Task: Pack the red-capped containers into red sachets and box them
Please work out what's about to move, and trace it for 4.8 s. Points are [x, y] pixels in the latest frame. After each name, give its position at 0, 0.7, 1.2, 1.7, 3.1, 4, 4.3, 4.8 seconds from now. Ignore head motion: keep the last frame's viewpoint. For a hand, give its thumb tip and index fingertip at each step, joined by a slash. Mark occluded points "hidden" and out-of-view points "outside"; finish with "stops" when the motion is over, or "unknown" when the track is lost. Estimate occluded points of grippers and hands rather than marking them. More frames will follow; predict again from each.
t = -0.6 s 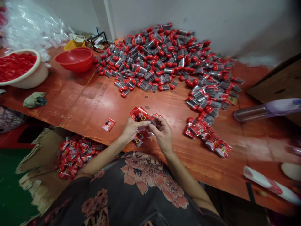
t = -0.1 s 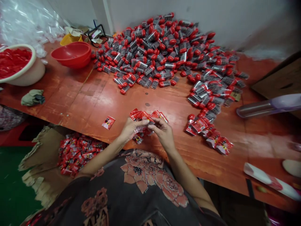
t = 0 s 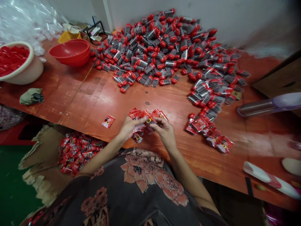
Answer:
stack of red sachets: [136, 114] [132, 103] [131, 104] [136, 107] [134, 110] stops
red-capped container: [149, 120] [145, 104] hidden hidden hidden hidden hidden hidden
red-capped container: hidden hidden [156, 84] [154, 106] [150, 116] [150, 120] stops
left hand: [145, 117]/[143, 115] [143, 104]/[139, 103] [136, 98]/[136, 99] [143, 100]/[141, 102] [149, 115]/[142, 103] [146, 112]/[140, 104] [148, 113]/[142, 108] [146, 114]/[141, 104]
right hand: [151, 124]/[151, 118] [146, 103]/[142, 99] [155, 88]/[154, 84] [153, 113]/[154, 100] [156, 122]/[155, 114] stops

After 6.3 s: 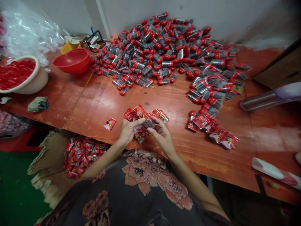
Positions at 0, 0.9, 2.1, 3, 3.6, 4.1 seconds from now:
stack of red sachets: [133, 114] [133, 116] [126, 142] [77, 174] [91, 180] [90, 154]
single red sachet: [110, 124] [110, 124] [110, 124] [110, 124] [129, 126] hidden
bunch of containers in red sachets: [142, 132] [142, 132] [138, 130] [73, 166] hidden hidden
left hand: [146, 119]/[143, 117] [144, 121]/[141, 119] [132, 139]/[124, 128] [82, 167]/[73, 165] [92, 168]/[93, 169] [90, 150]/[89, 142]
right hand: [149, 128]/[151, 117] [148, 131]/[147, 118] [146, 128]/[150, 110] [79, 167]/[74, 152] [126, 136]/[123, 130] [135, 132]/[132, 124]

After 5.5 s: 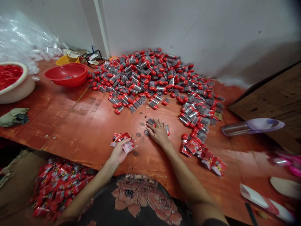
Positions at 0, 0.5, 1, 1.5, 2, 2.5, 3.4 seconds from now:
stack of red sachets: [125, 141] [136, 141] [134, 144] [130, 140] [133, 140] stops
red-capped container: [147, 132] [152, 137] [152, 137] [153, 136] [151, 145] [154, 146] [150, 146]
left hand: [130, 139]/[130, 137] [145, 144]/[141, 142] [141, 147]/[137, 143] [135, 138]/[133, 137] [139, 136]/[138, 135] [142, 138]/[141, 137] [141, 138]/[140, 138]
right hand: [149, 128]/[147, 123] [144, 148]/[144, 143] [144, 147]/[142, 141] [148, 139]/[148, 136] [150, 148]/[150, 139] stops

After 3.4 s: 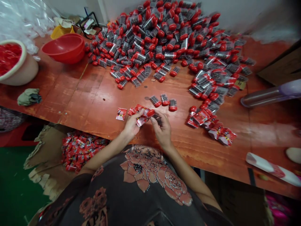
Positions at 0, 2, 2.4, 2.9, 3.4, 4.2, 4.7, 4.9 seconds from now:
stack of red sachets: [136, 113] [126, 115] [126, 111] [132, 108] [135, 109] [134, 116] [132, 113] [133, 113]
red-capped container: [153, 116] [138, 117] [140, 116] [147, 117] [146, 116] [151, 116] stops
left hand: [144, 110]/[143, 109] [136, 118]/[134, 114] [139, 113]/[136, 110] [145, 113]/[141, 110] [148, 115]/[143, 113] [141, 114]/[138, 112] [139, 109]/[137, 108] [137, 108]/[135, 107]
right hand: [153, 119]/[154, 110] [139, 122]/[139, 112] [143, 120]/[143, 109] [147, 122]/[147, 111] [147, 122]/[147, 112] [152, 118]/[155, 112] [149, 105]/[144, 101] [155, 102]/[149, 100]

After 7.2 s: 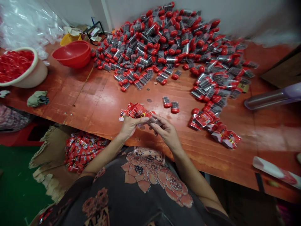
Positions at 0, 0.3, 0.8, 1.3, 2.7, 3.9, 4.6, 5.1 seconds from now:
stack of red sachets: [135, 111] [137, 111] [143, 116] [142, 116] [134, 112] [134, 114] [133, 113] [136, 113]
red-capped container: [149, 119] [149, 119] [154, 117] [155, 115] hidden hidden hidden hidden
red-capped container: [166, 102] [166, 102] [166, 102] [166, 102] [149, 117] [151, 121] stops
left hand: [149, 118]/[142, 105] [149, 116]/[145, 113] [152, 120]/[149, 115] [149, 116]/[146, 112] [141, 108]/[138, 107] [143, 110]/[140, 111] [145, 115]/[141, 112] [147, 120]/[142, 112]

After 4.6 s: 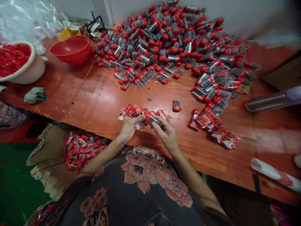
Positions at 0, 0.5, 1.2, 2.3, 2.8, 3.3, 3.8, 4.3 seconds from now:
stack of red sachets: [134, 112] [136, 112] [140, 117] [139, 115] stops
red-capped container: [176, 105] [176, 105] [176, 105] hidden [156, 117] [152, 119] [152, 120] [151, 121]
left hand: [146, 114]/[141, 111] [148, 119]/[143, 112] [152, 123]/[149, 118] [146, 111]/[143, 110] [144, 108]/[143, 109] [146, 111]/[144, 111] [151, 118]/[145, 113] [149, 116]/[145, 107]
right hand: [153, 124]/[151, 115] [151, 125]/[149, 119] [153, 124]/[150, 116] [175, 107]/[170, 102] [156, 123]/[154, 111] [154, 122]/[150, 113] [152, 125]/[150, 113] [152, 127]/[148, 116]

